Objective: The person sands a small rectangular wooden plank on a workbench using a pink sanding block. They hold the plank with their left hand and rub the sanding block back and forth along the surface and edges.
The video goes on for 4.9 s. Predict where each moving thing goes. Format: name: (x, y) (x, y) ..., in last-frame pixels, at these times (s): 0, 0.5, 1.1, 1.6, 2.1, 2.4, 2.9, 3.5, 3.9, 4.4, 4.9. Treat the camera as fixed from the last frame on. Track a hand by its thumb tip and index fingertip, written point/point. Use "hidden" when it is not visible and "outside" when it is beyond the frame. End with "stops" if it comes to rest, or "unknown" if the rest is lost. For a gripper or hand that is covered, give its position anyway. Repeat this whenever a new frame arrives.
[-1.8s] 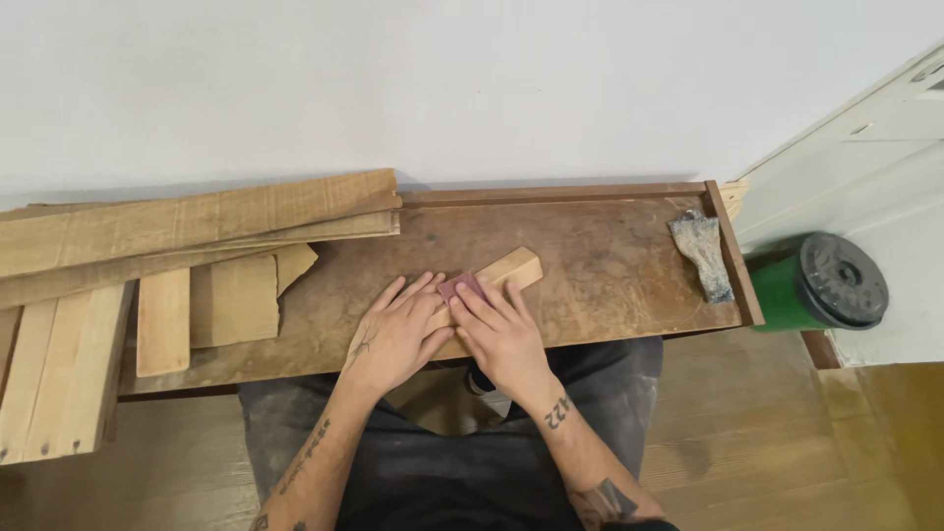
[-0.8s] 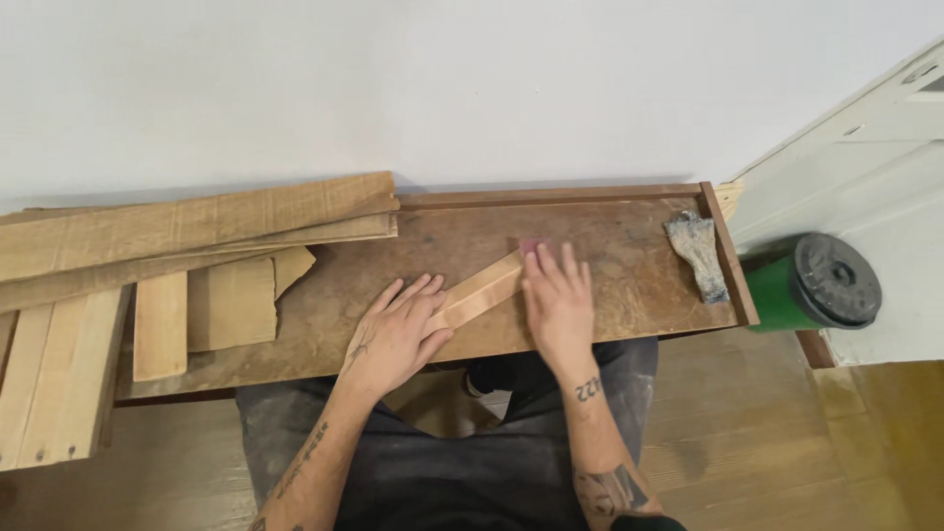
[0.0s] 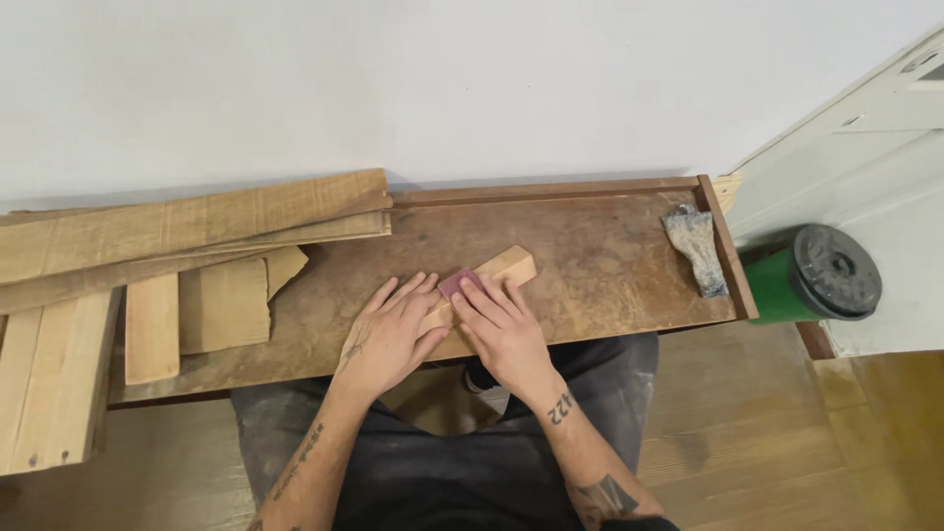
pink sandpaper piece: (459, 285) (515, 250) (462, 286) (514, 254) (454, 294) (466, 284) (495, 259) (456, 290) (494, 263) (525, 255) (497, 275)
right hand: (472, 312)/(463, 285) (502, 292)/(496, 265) (476, 313)/(467, 287) (497, 292)/(494, 267) (458, 320)/(453, 295) (472, 313)/(468, 286) (488, 297)/(484, 272) (461, 316)/(454, 289) (489, 300)/(484, 275) (535, 280)/(529, 253) (494, 313)/(489, 285)

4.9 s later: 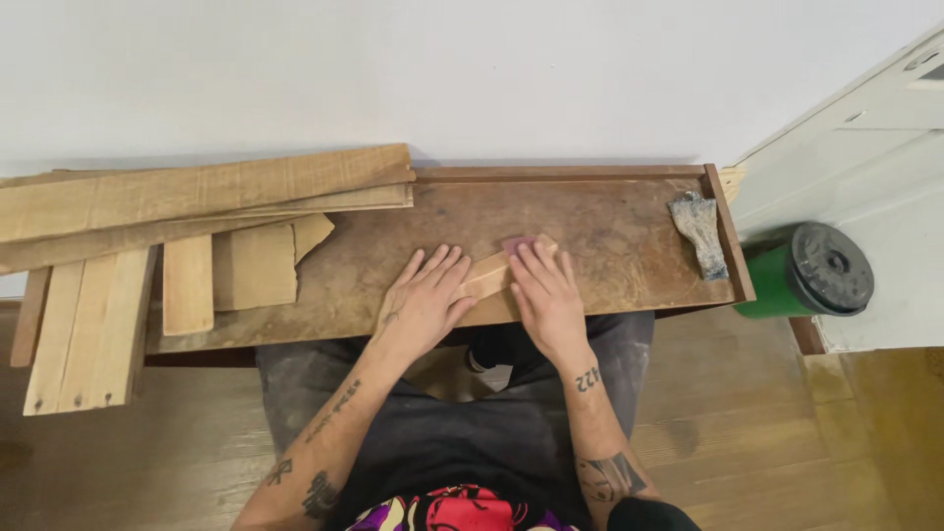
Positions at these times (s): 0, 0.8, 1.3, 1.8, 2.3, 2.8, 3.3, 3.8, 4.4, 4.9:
small rectangular wooden plank: (496, 273) (506, 257) (498, 266) (504, 261) (500, 260) (502, 262) (504, 259) (505, 265) (510, 263) (503, 270)
pink sandpaper piece: (518, 248) (526, 241) (530, 237) (481, 263) (503, 248) (512, 248) (475, 261) (531, 238) (476, 272) (493, 258)
left hand: (478, 305)/(470, 260) (477, 306)/(463, 247) (480, 301)/(455, 249) (480, 298)/(454, 248) (480, 299)/(453, 248) (484, 293)/(456, 246) (480, 296)/(456, 247) (484, 294)/(457, 247) (482, 303)/(460, 253) (492, 377)/(494, 335)
right hand: (514, 284)/(510, 257) (481, 295)/(471, 269) (525, 264)/(525, 231) (488, 282)/(490, 248) (506, 271)/(504, 239) (512, 268)/(509, 239) (484, 285)/(476, 257) (525, 259)/(523, 230) (484, 289)/(478, 260) (491, 279)/(484, 254)

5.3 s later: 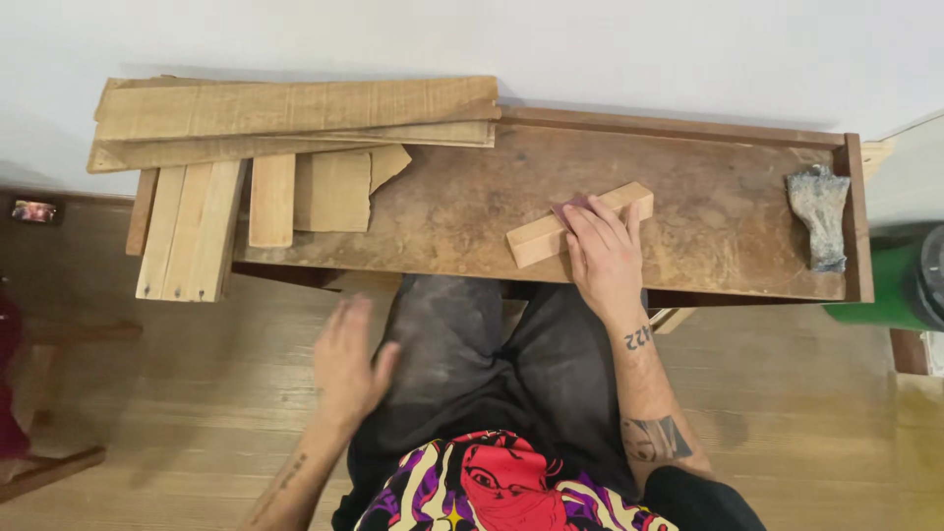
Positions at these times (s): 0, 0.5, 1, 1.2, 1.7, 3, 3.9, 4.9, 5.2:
pink sandpaper piece: (571, 209) (574, 208) (639, 200) (608, 200) (577, 209) (605, 205) (572, 220) (575, 217) (573, 210)
left hand: (401, 339)/(381, 295) (468, 341)/(457, 296) (548, 252)/(549, 226) (550, 246)/(550, 222) stops
right hand: (565, 231)/(564, 204) (563, 241)/(563, 215) (611, 233)/(610, 208) (601, 236)/(596, 211) (585, 234)/(584, 208) (595, 238)/(597, 210) (579, 241)/(598, 204) (586, 235)/(587, 210) (593, 227)/(599, 198)

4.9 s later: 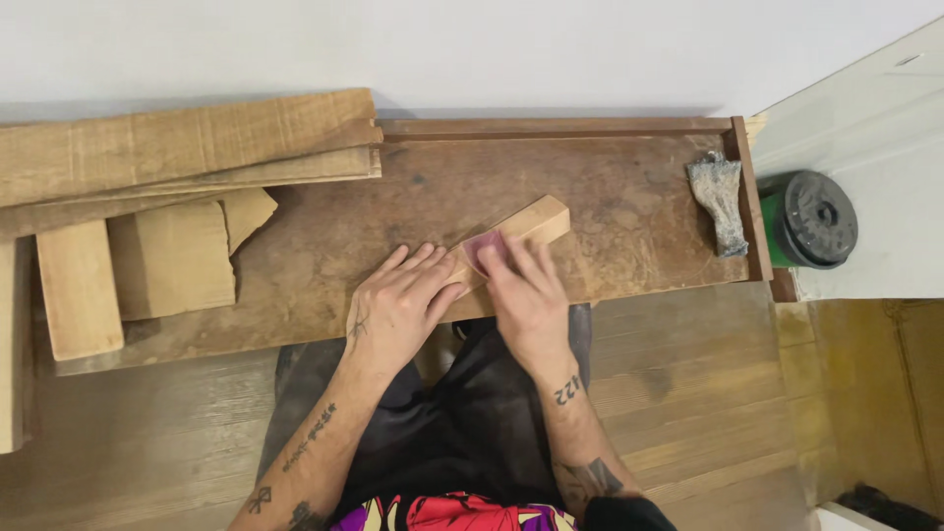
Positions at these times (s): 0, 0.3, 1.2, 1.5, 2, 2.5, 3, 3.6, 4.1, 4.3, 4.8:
pink sandpaper piece: (485, 251) (482, 244) (543, 205) (546, 204) (471, 241) (533, 218) (528, 222) (512, 226) (520, 232) (524, 230) (511, 229)
right hand: (500, 269)/(497, 243) (506, 258)/(507, 228) (530, 239)/(538, 207) (532, 233)/(536, 204) (489, 258)/(482, 235) (526, 251)/(526, 226) (525, 247)/(533, 213) (525, 247)/(531, 220) (514, 257)/(528, 228) (521, 254)/(539, 229) (518, 254)/(523, 220)

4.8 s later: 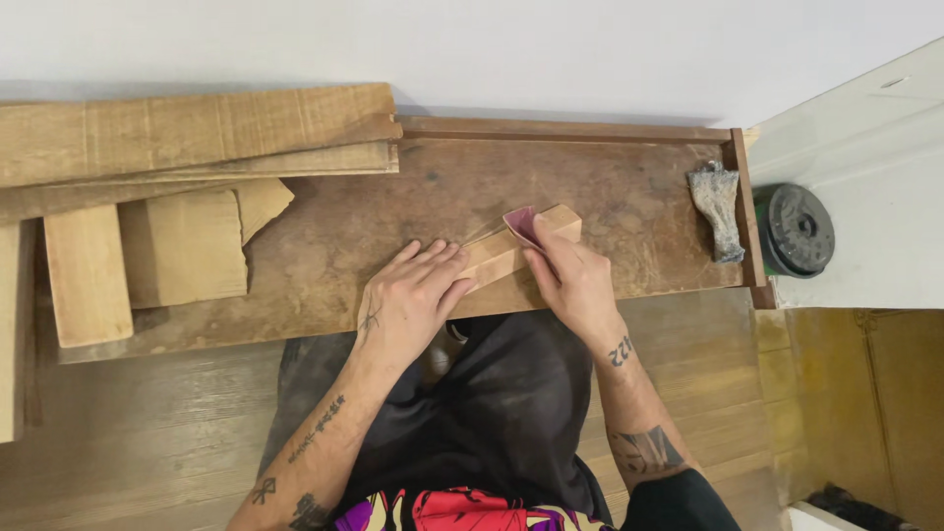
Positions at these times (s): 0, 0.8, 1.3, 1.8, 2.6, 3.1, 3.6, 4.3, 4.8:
pink sandpaper piece: (524, 227) (566, 199) (512, 228) (562, 192) (518, 229) (543, 223) (512, 244) (541, 210) (505, 253)
left hand: (474, 279)/(471, 254) (475, 283)/(473, 257) (477, 289)/(471, 264) (480, 291)/(475, 265) (480, 289)/(474, 265) (496, 314)/(508, 282) (472, 294)/(482, 269) (468, 289)/(479, 268) (474, 295)/(483, 272)
right hand: (530, 252)/(537, 219) (555, 230)/(561, 201) (520, 250)/(523, 221) (555, 228)/(561, 200) (520, 254)/(519, 225) (542, 248)/(537, 214) (511, 269)/(504, 250) (528, 237)/(523, 226) (509, 275)/(499, 260)

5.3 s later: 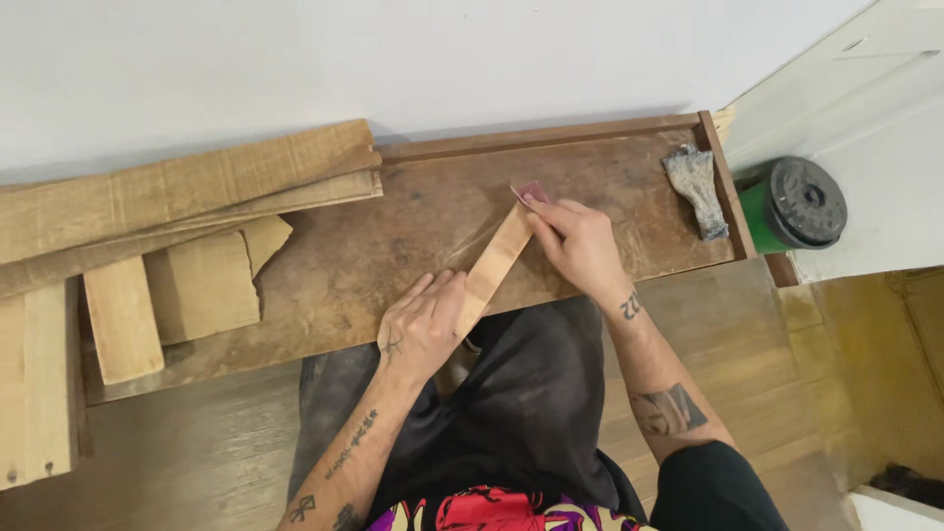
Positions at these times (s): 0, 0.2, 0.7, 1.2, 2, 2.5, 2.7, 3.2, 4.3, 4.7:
pink sandpaper piece: (531, 195) (489, 238) (529, 191) (502, 230) (500, 239) (493, 229) (518, 203) (494, 246) (494, 245) (495, 237)
right hand: (516, 231)/(510, 219) (494, 263)/(487, 251) (520, 228)/(514, 219) (504, 256)/(495, 241) (504, 262)/(498, 251) (498, 258)/(491, 245) (512, 237)/(506, 224) (505, 266)/(496, 251) (494, 265)/(483, 253) (501, 264)/(495, 253)

